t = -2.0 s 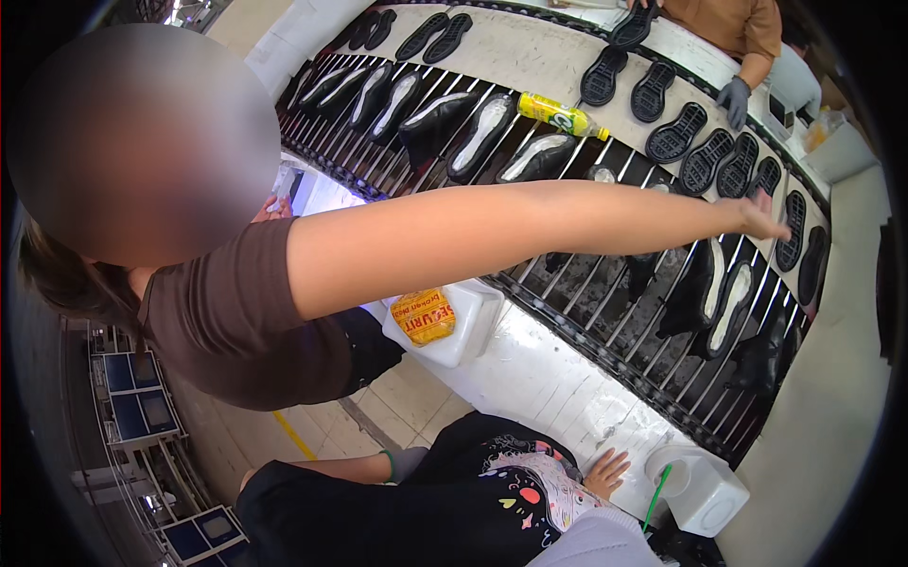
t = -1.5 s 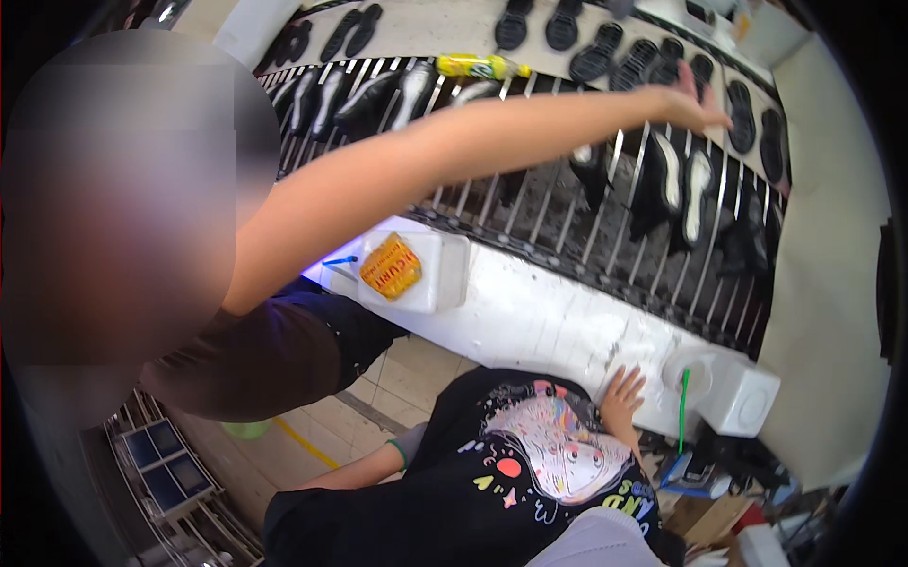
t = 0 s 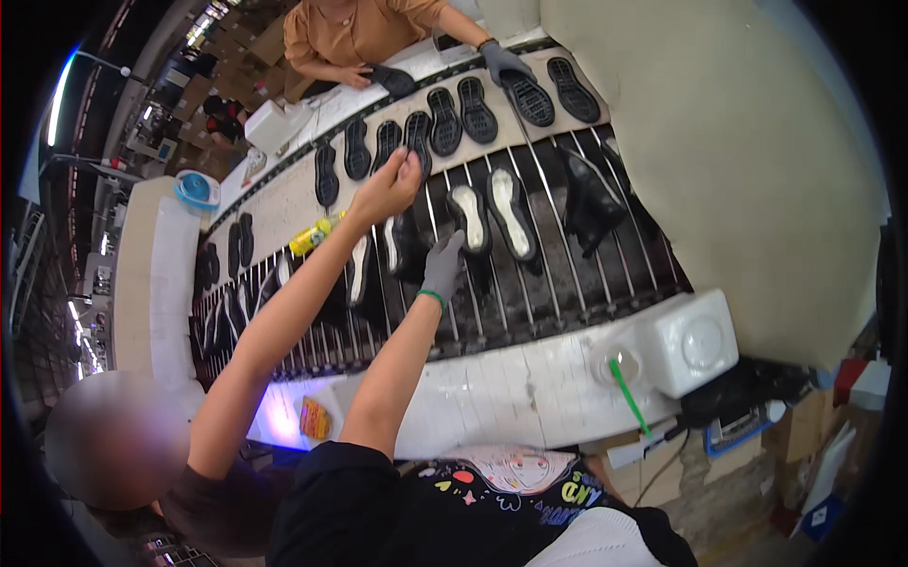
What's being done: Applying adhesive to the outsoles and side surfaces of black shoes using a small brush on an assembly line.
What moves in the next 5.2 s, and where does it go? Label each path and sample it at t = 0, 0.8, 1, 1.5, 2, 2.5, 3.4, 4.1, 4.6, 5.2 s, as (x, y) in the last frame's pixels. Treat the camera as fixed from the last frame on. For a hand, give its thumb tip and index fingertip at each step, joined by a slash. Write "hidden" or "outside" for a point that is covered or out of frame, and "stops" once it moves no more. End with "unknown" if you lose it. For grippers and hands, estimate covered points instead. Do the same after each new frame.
green adhesive brush: (629, 395) (629, 395) (629, 395) (629, 395) (629, 395) (629, 395) (640, 358) (641, 370) (532, 465) (536, 421)
black ankle boot with white underside: (470, 221) (462, 231) (465, 230) (480, 249) (434, 398) (460, 409) (473, 440) (491, 464) (515, 442) (523, 444)
left hand: (461, 234)/(462, 238) (442, 207)/(456, 206) (446, 208)/(460, 206) (457, 222)/(473, 218) (433, 395)/(388, 378) (494, 405)/(447, 385) (504, 438)/(477, 419) (517, 458)/(483, 442) (540, 452)/(524, 425) (541, 454)/(520, 427)
right hand: (578, 456)/(582, 457) (561, 429)/(566, 431) (563, 425)/(568, 428) (576, 408)/(580, 410) (599, 406)/(603, 404) (557, 480)/(557, 467) (645, 378)/(650, 368) (641, 381)/(640, 372) (546, 474)/(545, 471) (549, 437)/(552, 436)

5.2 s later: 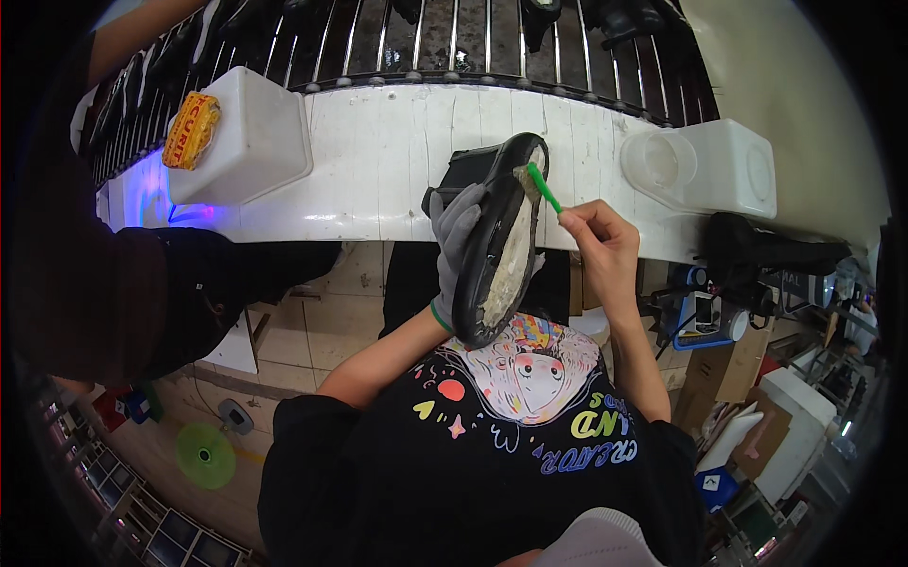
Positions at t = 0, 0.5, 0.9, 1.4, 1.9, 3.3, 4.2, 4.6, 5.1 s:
green adhesive brush: (545, 190) (546, 203) (552, 159) (504, 303) (495, 307) (555, 171) (657, 170) (666, 193) (620, 176)
black ankle boot with white underside: (497, 240) (499, 238) (500, 233) (497, 224) (494, 217) (525, 161) (444, 141) (427, 186) (539, 185)
left hand: (515, 266)/(490, 218) (515, 261)/(485, 212) (517, 256)/(483, 205) (510, 258)/(481, 207) (520, 240)/(484, 178) (492, 205)/(521, 162) (417, 149)/(431, 129) (375, 142)/(460, 162) (502, 125)/(530, 132)
right hand: (562, 219)/(564, 221) (571, 227)/(571, 233) (574, 178)/(576, 186) (537, 312)/(542, 302) (541, 313)/(547, 300) (596, 172)/(607, 157) (663, 192)/(671, 194) (673, 196)/(659, 193) (650, 197)/(653, 192)

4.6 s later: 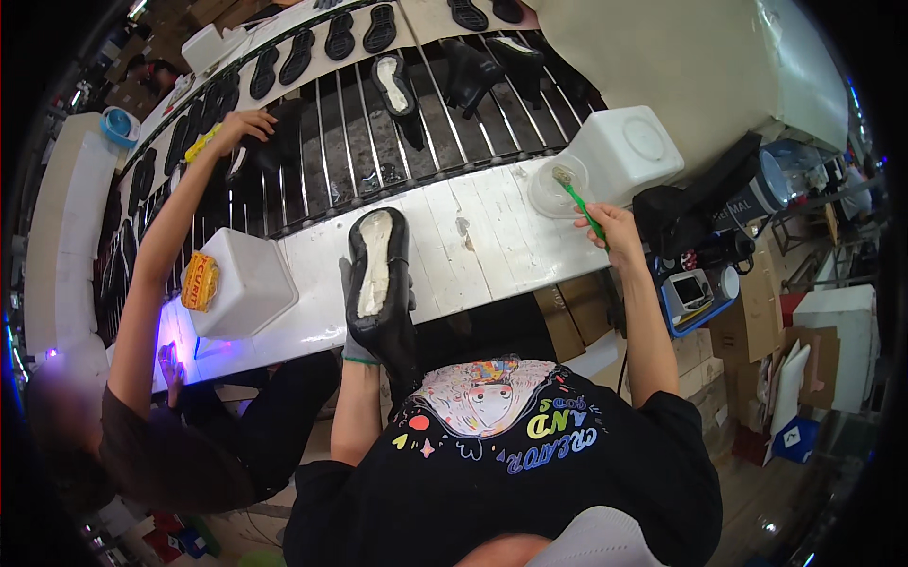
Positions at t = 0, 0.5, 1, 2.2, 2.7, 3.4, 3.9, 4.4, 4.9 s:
green adhesive brush: (582, 207) (483, 219) (466, 162) (503, 296) (503, 291) (494, 280) (494, 280) (484, 272) (449, 256)
black ankle boot with white underside: (380, 286) (437, 254) (453, 269) (434, 264) (437, 262) (468, 317) (458, 340) (450, 317) (427, 284)
left hand: (333, 264)/(398, 260) (391, 224)/(423, 219) (452, 257)/(429, 215) (398, 225)/(423, 222) (398, 213)/(424, 214) (483, 264)/(509, 264) (512, 345)/(532, 335) (479, 288)/(510, 290) (397, 218)/(433, 229)
right hand: (588, 206)/(578, 211) (513, 221)/(516, 216) (501, 174)/(504, 175) (524, 284)/(524, 274) (526, 281)/(535, 270) (513, 272)/(513, 262) (513, 272)/(509, 255) (505, 265)/(507, 252) (481, 248)/(482, 241)

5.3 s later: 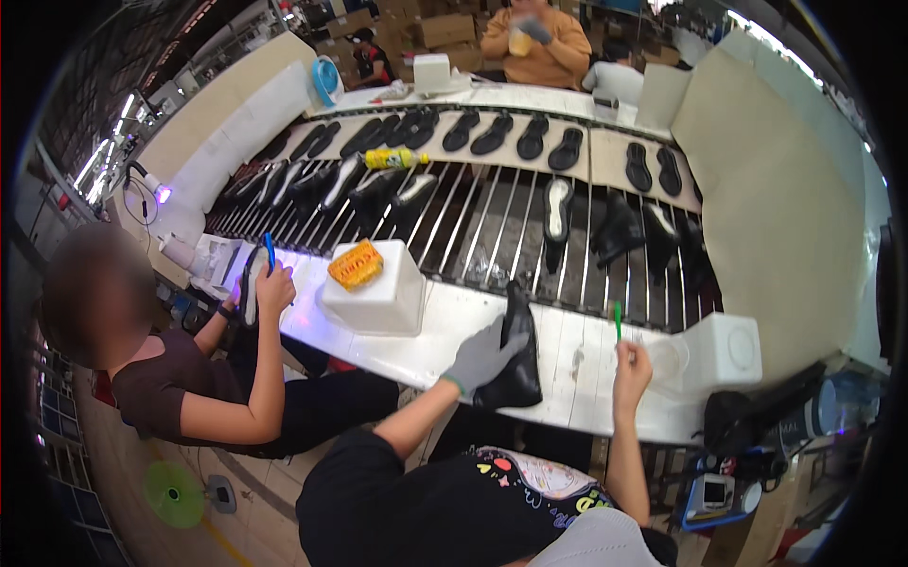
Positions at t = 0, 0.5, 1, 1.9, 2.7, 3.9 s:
green adhesive brush: (619, 325) (615, 369) (612, 370) (614, 372) (642, 267) (702, 296)
black ankle boot with white underside: (512, 352) (516, 349) (495, 291) (496, 202) (485, 212) (485, 212)
black ankle boot with white underside: (617, 230) (617, 230) (617, 230) (617, 230) (617, 230) (646, 277)
left hand: (526, 340)/(499, 313) (503, 408)/(494, 333) (477, 311)/(494, 297) (517, 232)/(491, 216) (535, 331)/(529, 295) (522, 307)/(493, 271)
right hand: (620, 345)/(621, 346) (615, 383)/(618, 382) (613, 384)/(618, 383) (616, 386)/(620, 383) (622, 277)/(632, 270) (695, 300)/(676, 291)

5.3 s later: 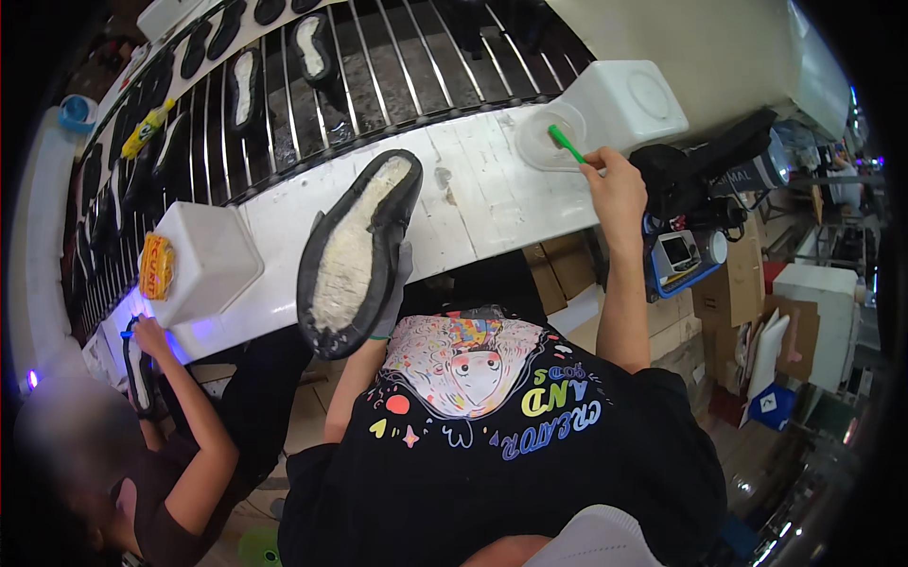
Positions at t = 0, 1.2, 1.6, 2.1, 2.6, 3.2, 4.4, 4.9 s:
green adhesive brush: (569, 145) (573, 124) (448, 256) (460, 216) (463, 152) (460, 244) (466, 224) (459, 169)
black ankle boot with white underside: (357, 252) (354, 260) (412, 264) (424, 262) (424, 260) (413, 267) (405, 262) (422, 226)
left hand: (405, 247)/(368, 216) (402, 257)/(368, 231) (442, 258)/(416, 229) (452, 252)/(402, 233) (444, 250)/(410, 228) (448, 246)/(400, 221) (454, 287)/(441, 209) (435, 273)/(439, 229)
right hand: (587, 167)/(594, 163) (571, 137)/(557, 133) (478, 261)/(477, 250) (487, 230)/(492, 230) (489, 164)/(501, 169) (488, 252)/(495, 249) (497, 230)/(502, 218) (497, 176)/(504, 164)

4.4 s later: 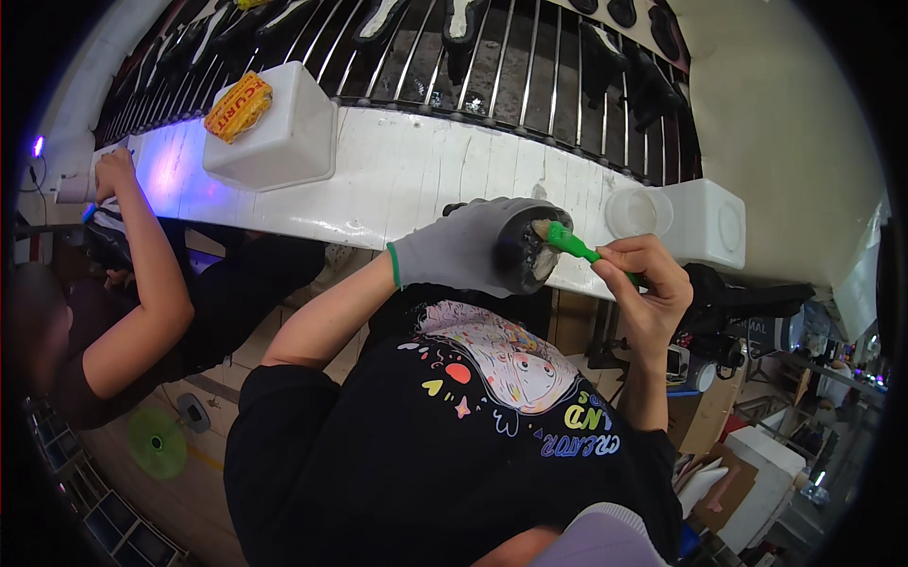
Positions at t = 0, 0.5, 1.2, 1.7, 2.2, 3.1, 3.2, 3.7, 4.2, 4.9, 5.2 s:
green adhesive brush: (575, 245) (602, 202) (562, 224) (638, 222) (646, 227) (616, 151) (618, 127) (617, 167) (590, 282) (594, 274) (598, 270)
black ankle boot with white underside: (528, 247) (535, 226) (490, 185) (429, 186) (411, 174) (551, 215) (554, 217) (547, 221) (538, 205) (525, 219) (522, 251)
left hand: (527, 291)/(554, 222) (509, 269)/(529, 235) (467, 235)/(486, 175) (407, 156)/(447, 153) (370, 144)/(444, 151) (557, 204)/(553, 174) (560, 215)/(551, 174) (551, 197)/(553, 185) (529, 161)/(535, 180) (524, 149)/(542, 173) (545, 177)/(567, 209)
right hand: (596, 265)/(606, 257) (625, 225)/(638, 220) (589, 231)/(599, 226) (641, 241)/(649, 244) (651, 226)/(641, 222) (639, 182)/(644, 181) (644, 159)/(646, 162) (649, 181)/(658, 182) (618, 274)/(629, 266) (618, 277)/(628, 266) (620, 275)/(632, 259)

